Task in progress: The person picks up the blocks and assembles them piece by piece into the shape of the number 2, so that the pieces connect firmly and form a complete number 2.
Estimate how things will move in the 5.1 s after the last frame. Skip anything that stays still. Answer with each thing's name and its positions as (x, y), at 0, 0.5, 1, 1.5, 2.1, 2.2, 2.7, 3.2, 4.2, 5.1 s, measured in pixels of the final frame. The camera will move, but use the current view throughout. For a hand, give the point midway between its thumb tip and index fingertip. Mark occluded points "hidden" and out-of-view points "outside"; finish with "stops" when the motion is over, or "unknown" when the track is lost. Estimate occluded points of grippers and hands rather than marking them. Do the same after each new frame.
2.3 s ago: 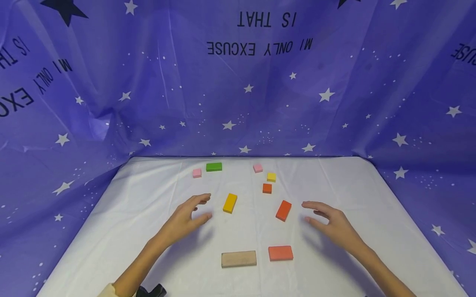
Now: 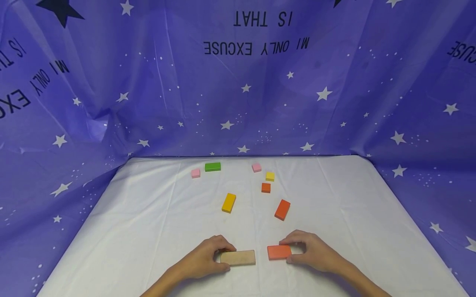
long natural wood block: (238, 258) (240, 254) (241, 242) (241, 235) stops
coral rectangular block: (279, 252) (279, 252) (279, 252) (279, 252) (279, 245) (278, 243) (271, 237) (268, 236) stops
left hand: (232, 262) (234, 256) (234, 244) (234, 237) (235, 237) (235, 237) (235, 237) (235, 237) (235, 237) (232, 227)
right hand: (282, 254) (282, 255) (282, 254) (281, 254) (280, 247) (279, 246) (272, 239) (269, 238) (258, 234) (253, 238)

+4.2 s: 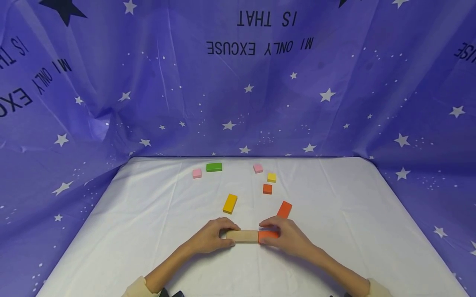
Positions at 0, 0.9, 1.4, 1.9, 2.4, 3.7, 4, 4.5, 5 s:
yellow rectangular block: (231, 204) (231, 204) (231, 204) (231, 204) (230, 203) (239, 214) (240, 216) stops
left hand: (236, 239) (233, 228) (224, 202) (228, 201) (227, 204) (236, 214) (237, 217) stops

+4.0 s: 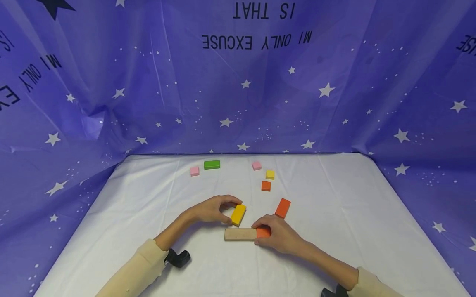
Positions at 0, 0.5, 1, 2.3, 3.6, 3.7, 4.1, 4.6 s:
left hand: (235, 215) (237, 217) (237, 218) (236, 217) (235, 234) stops
right hand: (253, 238) (252, 237) (252, 238) (252, 238) (253, 237) (253, 234) (270, 214) (284, 210)

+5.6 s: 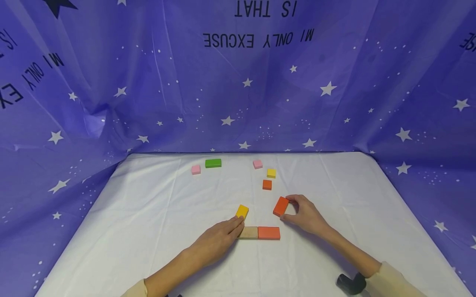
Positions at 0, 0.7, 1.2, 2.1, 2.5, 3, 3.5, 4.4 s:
orange rectangular block: (281, 207) (262, 201) (254, 200) (250, 200) stops
right hand: (284, 208) (264, 202) (256, 202) (252, 201) (251, 201) (250, 201) (254, 196) (269, 185)

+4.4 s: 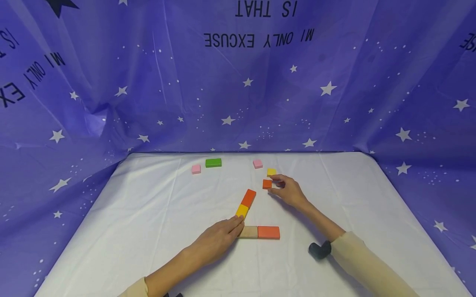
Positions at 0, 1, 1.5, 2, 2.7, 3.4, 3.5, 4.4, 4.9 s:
small orange square block: (267, 184) (265, 185) (259, 184) (255, 184) stops
right hand: (269, 185) (267, 185) (260, 184) (255, 185) (253, 187) (254, 187) (254, 187) (260, 181) (272, 173)

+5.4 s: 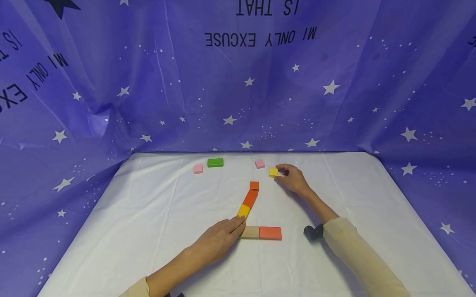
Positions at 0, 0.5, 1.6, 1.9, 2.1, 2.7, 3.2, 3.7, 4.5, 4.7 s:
small yellow square block: (274, 172) (274, 172) (261, 172) (257, 172) (254, 174) stops
right hand: (276, 173) (276, 174) (263, 172) (258, 173) stops

